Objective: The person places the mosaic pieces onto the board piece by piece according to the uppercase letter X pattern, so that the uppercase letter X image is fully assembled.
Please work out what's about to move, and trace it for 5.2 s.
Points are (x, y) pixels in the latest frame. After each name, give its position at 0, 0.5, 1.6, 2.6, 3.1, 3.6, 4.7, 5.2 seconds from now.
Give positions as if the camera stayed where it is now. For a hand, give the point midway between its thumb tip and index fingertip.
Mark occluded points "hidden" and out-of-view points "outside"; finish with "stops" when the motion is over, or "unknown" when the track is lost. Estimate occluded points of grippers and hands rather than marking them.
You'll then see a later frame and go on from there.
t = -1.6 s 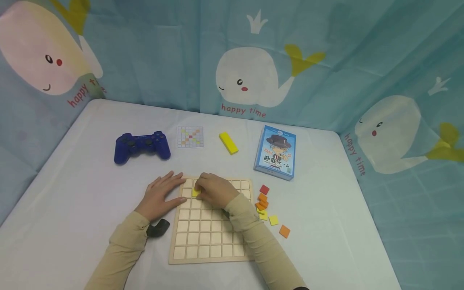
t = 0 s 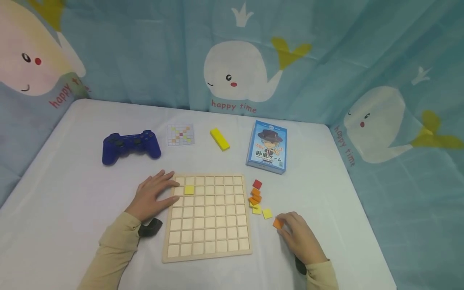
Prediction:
orange square tile: (278, 224) (267, 207) (229, 190) stops
yellow square tile: (267, 213) (267, 213) (267, 213) (267, 213) (267, 213) (266, 217) (202, 199) (200, 200)
right hand: (274, 227) (264, 211) (225, 194) (235, 190) (265, 213) (264, 220) (199, 203) (196, 204)

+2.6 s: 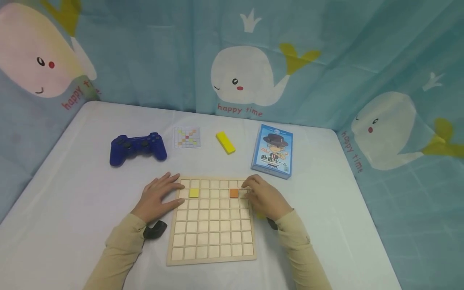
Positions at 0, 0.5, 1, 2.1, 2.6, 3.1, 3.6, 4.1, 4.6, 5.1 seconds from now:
yellow square tile: (271, 219) (271, 219) (271, 222) (207, 202) stops
right hand: (240, 194) (270, 218) (268, 224) (203, 206) (200, 207) (199, 207) (220, 200) (261, 217) (260, 220) (262, 225)

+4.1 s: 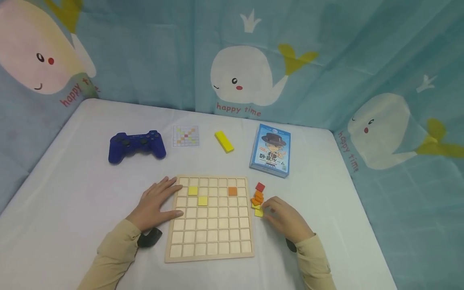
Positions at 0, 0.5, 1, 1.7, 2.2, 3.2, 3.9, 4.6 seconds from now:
yellow square tile: (259, 213) (259, 214) (261, 218) (229, 199) (224, 200) stops
right hand: (259, 215) (258, 218) (260, 223) (227, 203) (220, 204) (221, 204) (254, 191) (256, 190)

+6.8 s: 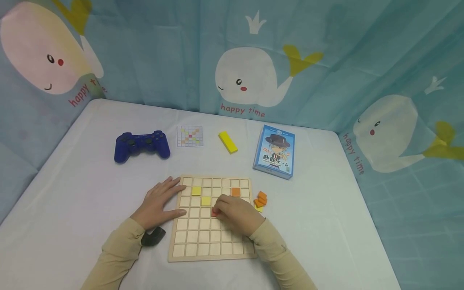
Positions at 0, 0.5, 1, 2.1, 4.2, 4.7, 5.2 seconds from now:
orange square tile: (262, 200) (262, 200) (263, 200) (229, 202) (205, 223) stops
orange square tile: (262, 195) (262, 195) (262, 195) hidden hidden (262, 198) (254, 202)
right hand: (209, 217) (216, 211) (260, 199) (225, 205) (244, 205) (259, 203) (249, 208)

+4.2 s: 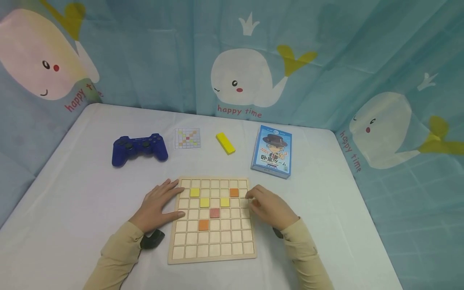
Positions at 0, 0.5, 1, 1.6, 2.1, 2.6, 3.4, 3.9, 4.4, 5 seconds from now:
orange square tile: hidden (261, 198) (253, 202) (227, 223) stops
orange square tile: (257, 203) (257, 203) (257, 203) (257, 203) (257, 203) (257, 203) (257, 204) (256, 204) (227, 216) (197, 235)
right hand: (242, 205) (257, 203) (248, 208) (223, 228) (219, 229) (219, 229) (253, 205) (253, 206) (224, 219) (194, 237)

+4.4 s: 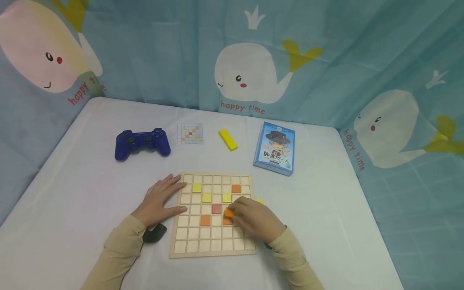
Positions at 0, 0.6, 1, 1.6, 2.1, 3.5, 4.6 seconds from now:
orange square tile: (229, 213) (198, 231) (193, 233) stops
yellow square tile: (260, 202) (260, 202) (260, 202) (260, 202) (260, 202) (258, 202) (240, 231)
right hand: (226, 216) (196, 232) (188, 235) (187, 236) (186, 235) (255, 206) (236, 234)

